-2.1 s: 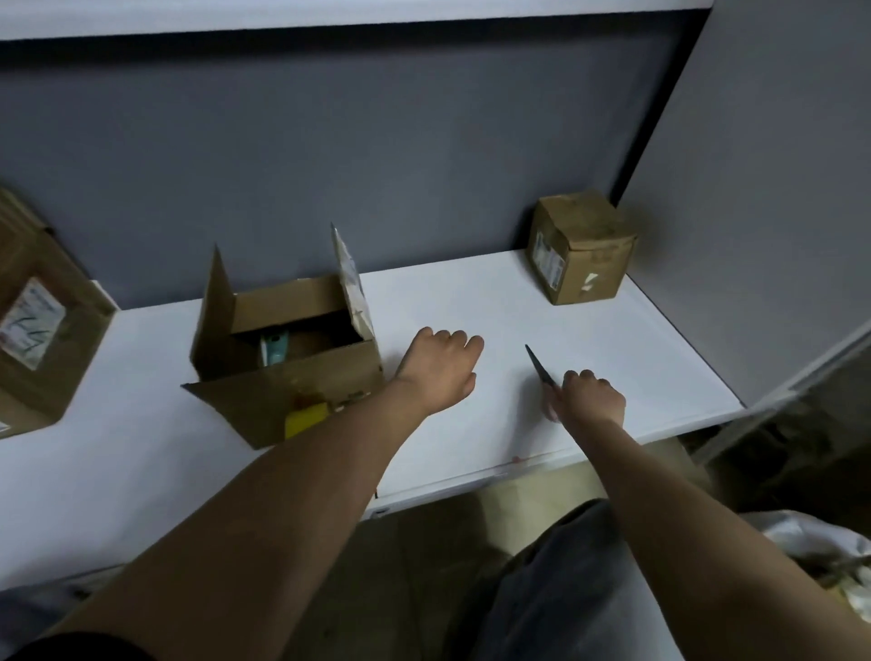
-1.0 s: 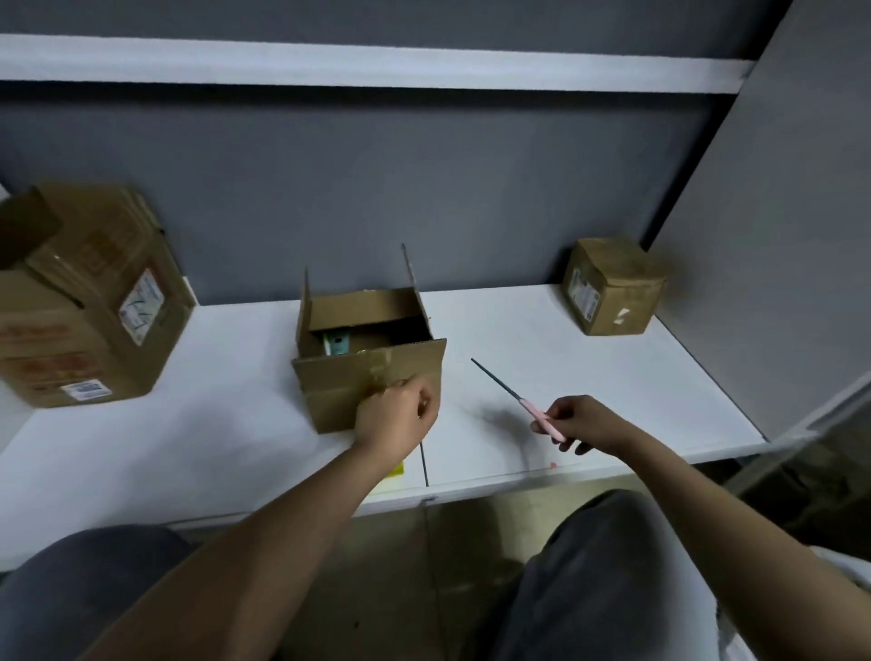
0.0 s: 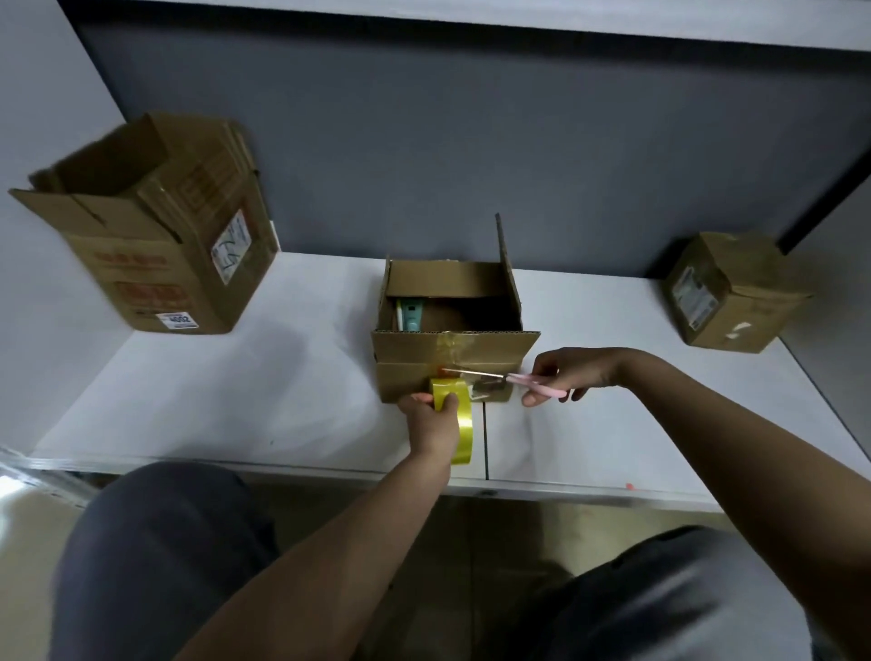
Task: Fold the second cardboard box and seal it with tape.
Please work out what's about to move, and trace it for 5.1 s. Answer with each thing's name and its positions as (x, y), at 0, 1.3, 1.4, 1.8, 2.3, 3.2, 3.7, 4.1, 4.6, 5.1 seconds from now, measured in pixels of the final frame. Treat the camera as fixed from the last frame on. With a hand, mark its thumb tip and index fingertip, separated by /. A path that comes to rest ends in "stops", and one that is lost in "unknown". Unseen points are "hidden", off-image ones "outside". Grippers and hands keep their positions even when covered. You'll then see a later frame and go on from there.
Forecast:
yellow tape roll: (453, 420) (452, 422) (451, 423) (499, 433) (570, 431) (598, 401) (581, 390) (580, 392) (560, 396) (560, 396)
pink-handled scissors: (509, 377) (499, 380) (503, 388) (566, 420) (640, 425) (686, 396) (644, 417) (643, 419) (628, 396) (628, 396)
left hand: (450, 393)/(431, 397) (452, 401)/(462, 403) (450, 407)/(459, 406) (504, 419)/(510, 421) (566, 415)/(573, 422) (609, 404)/(597, 406) (603, 414)/(586, 404) (600, 419)/(581, 404) (481, 323)/(471, 310) (448, 329)/(436, 324)
right hand: (518, 402)/(537, 394) (517, 399)/(538, 396) (518, 409)/(541, 407) (578, 444)/(604, 449) (646, 451)/(692, 463) (681, 423)/(692, 437) (655, 436)/(671, 446) (645, 435)/(666, 445) (524, 329)/(521, 313) (455, 325)/(463, 316)

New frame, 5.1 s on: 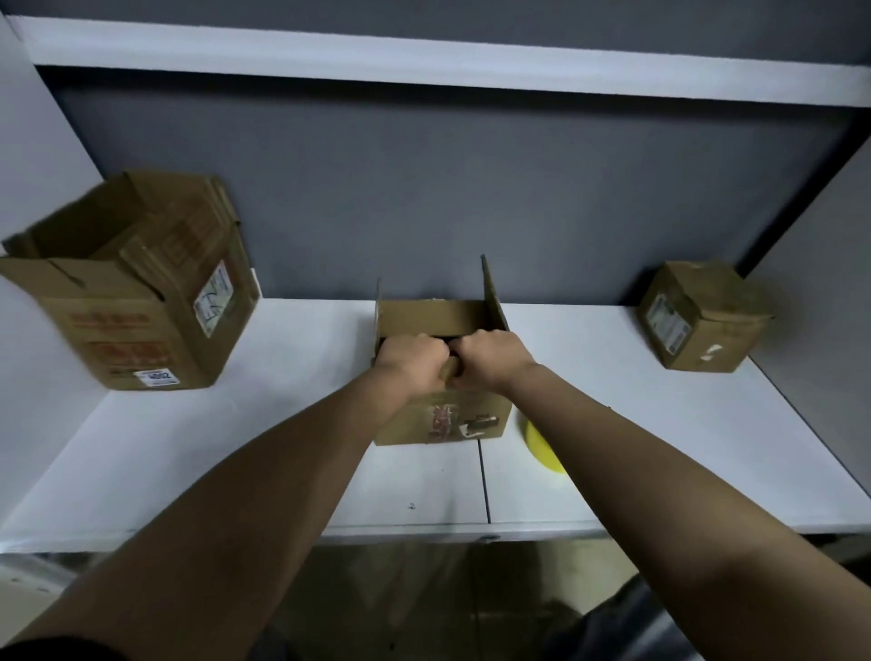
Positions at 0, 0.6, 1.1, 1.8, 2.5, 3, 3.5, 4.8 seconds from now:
medium cardboard box with shipping label: (440, 368) (439, 366) (436, 369) (433, 372) (432, 370) (428, 388) stops
left hand: (442, 373)/(430, 368) (442, 372)/(435, 344) (440, 365)/(431, 367) (432, 376)/(419, 354) (388, 364)/(372, 368) (400, 399)/(394, 340) (417, 445)/(407, 384) (413, 406)/(414, 382)
right hand: (449, 368)/(455, 358) (454, 410)/(465, 355) (439, 362)/(449, 366) (448, 379)/(452, 375) (484, 364)/(496, 366) (468, 393)/(464, 349) (448, 443)/(459, 390) (462, 396)/(466, 374)

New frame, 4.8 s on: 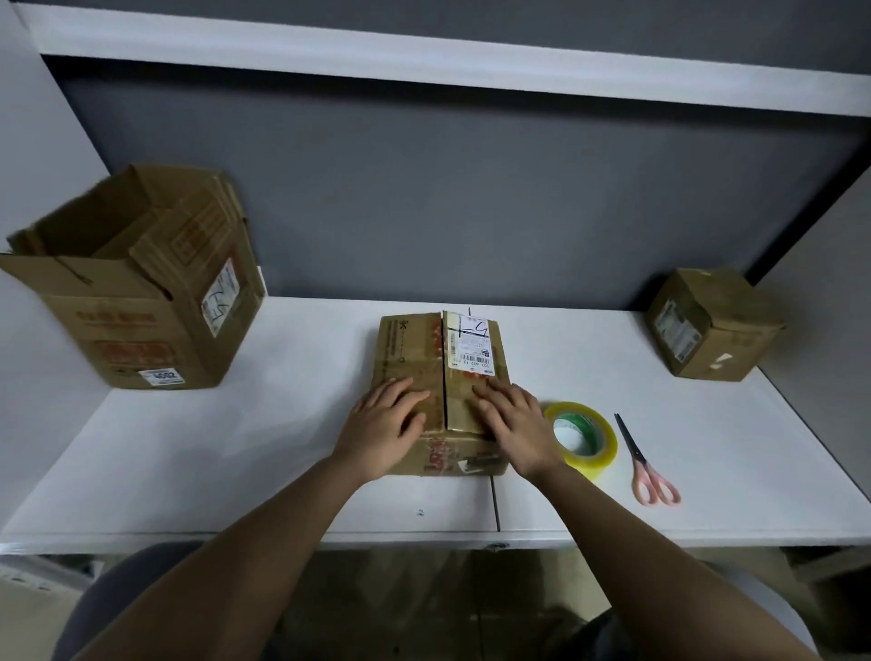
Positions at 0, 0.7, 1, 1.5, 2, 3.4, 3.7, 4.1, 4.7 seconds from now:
yellow tape roll: (577, 438) (577, 438) (577, 438) (577, 438) (598, 443) (617, 406) (597, 405) (585, 397) (583, 412)
left hand: (426, 413)/(426, 388) (428, 408)/(433, 371) (428, 413)/(433, 381) (449, 360)/(452, 350) (583, 447)/(579, 423) (603, 444)/(612, 415) (588, 438)/(598, 408) (576, 425)/(585, 391) (586, 403)/(578, 388)
right hand: (475, 403)/(478, 381) (454, 411)/(450, 375) (447, 419)/(447, 384) (481, 389)/(475, 382) (645, 429)/(624, 423) (637, 387)/(641, 386) (624, 377)/(622, 382) (607, 373)/(600, 356) (618, 361)/(611, 367)

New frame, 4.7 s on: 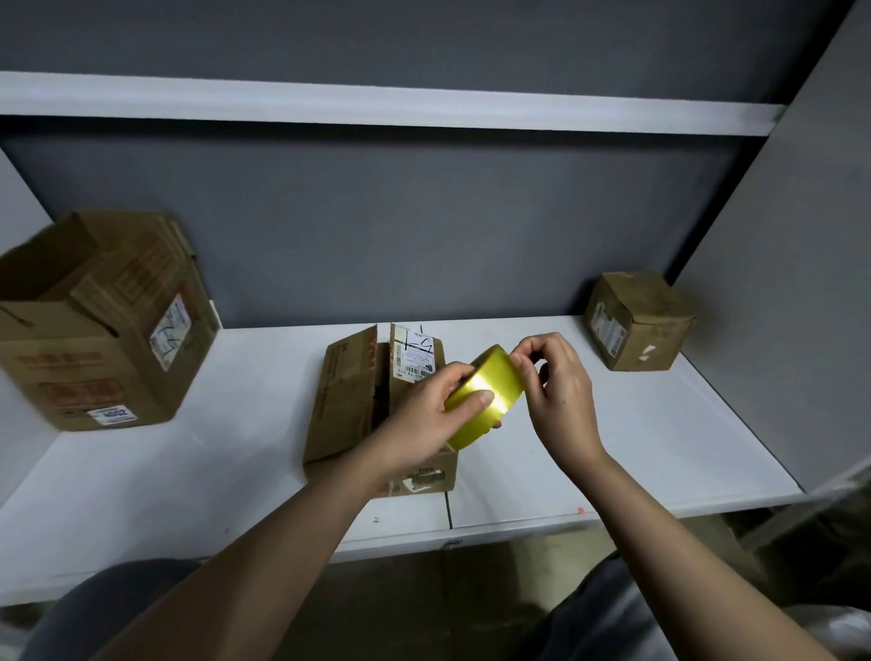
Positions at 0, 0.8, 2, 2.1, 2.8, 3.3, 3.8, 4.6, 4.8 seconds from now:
yellow tape roll: (482, 395) (463, 395) (412, 328) (381, 324) (377, 372) (385, 402) (383, 401) (376, 392) (374, 388)
left hand: (492, 390)/(490, 379) (470, 382)/(474, 381) (428, 322)/(396, 324) (411, 320)/(385, 314) (371, 332)/(384, 340) (379, 351)/(393, 371) (383, 379)/(390, 379) (381, 346)/(392, 366) (378, 338)/(394, 365)
right hand: (518, 352)/(515, 358) (495, 357)/(495, 349) (447, 273)/(453, 285) (457, 265)/(464, 280) (380, 260)/(399, 262) (377, 294)/(390, 294) (384, 301)/(397, 307) (364, 263)/(378, 265) (348, 249)/(364, 250)

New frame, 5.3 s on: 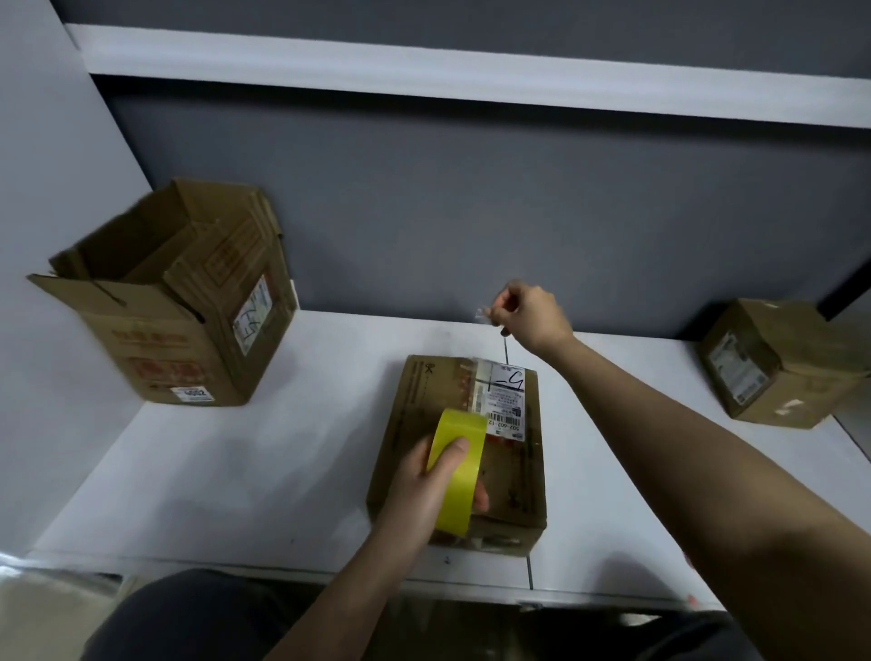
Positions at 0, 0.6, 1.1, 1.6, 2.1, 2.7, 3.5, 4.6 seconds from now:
yellow tape roll: (456, 470) (461, 446) (458, 452) (466, 446) (463, 445) (466, 449) (462, 450) (391, 432)
left hand: (464, 440)/(475, 453) (472, 393)/(487, 422) (459, 413)/(472, 424) (466, 398)/(478, 416) (465, 398)/(475, 414) (468, 401)/(477, 421) (467, 402)/(476, 420) (442, 406)/(432, 381)
right hand: (490, 306)/(498, 313) (498, 219)/(512, 225) (472, 335)/(481, 334) (466, 355)/(474, 356) (478, 369)/(477, 381) (490, 354)/(478, 353) (471, 364)/(449, 365) (519, 374)/(525, 371)

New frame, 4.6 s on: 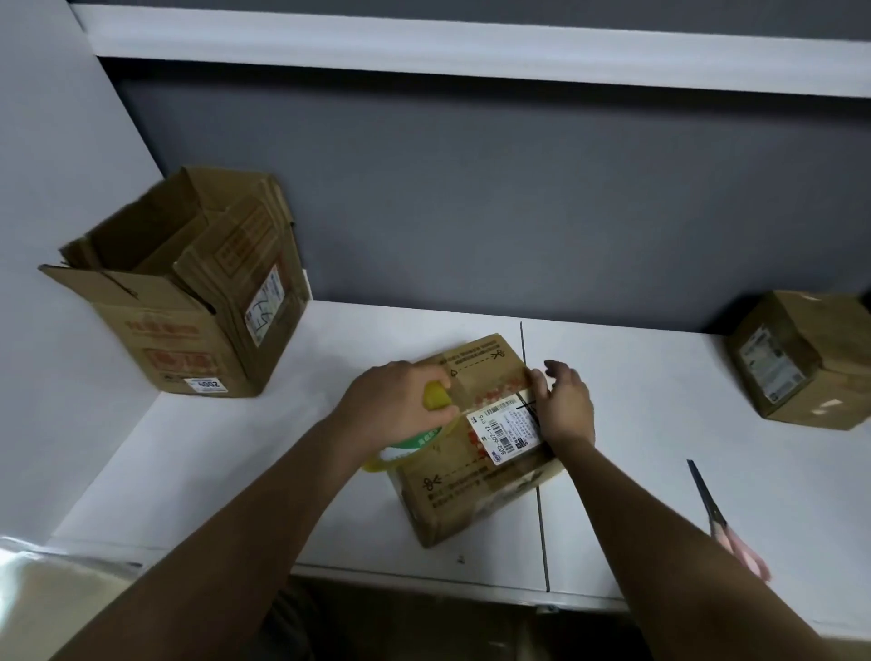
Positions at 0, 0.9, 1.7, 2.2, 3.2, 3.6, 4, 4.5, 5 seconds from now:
medium cardboard box with shipping label: (471, 436) (466, 439) (452, 442) (450, 443) (450, 436) (442, 433) (460, 397) (463, 394) (468, 390)
yellow tape roll: (406, 429) (372, 449) (340, 472) (338, 482) (337, 486) (324, 498) (418, 494) (424, 494) (415, 512)
left hand: (459, 404)/(448, 377) (431, 429)/(431, 393) (400, 454)/(403, 428) (406, 460)/(412, 427) (369, 476)/(368, 431) (365, 484)/(369, 444) (443, 470)/(434, 440) (431, 460)/(437, 486) (428, 456)/(431, 490)
right hand: (539, 369)/(545, 365) (488, 437)/(497, 373) (486, 439)/(494, 375) (486, 437)/(493, 376) (380, 475)/(389, 420) (388, 467)/(392, 409) (455, 435)/(442, 392) (442, 428)/(449, 379) (439, 420)/(458, 401)

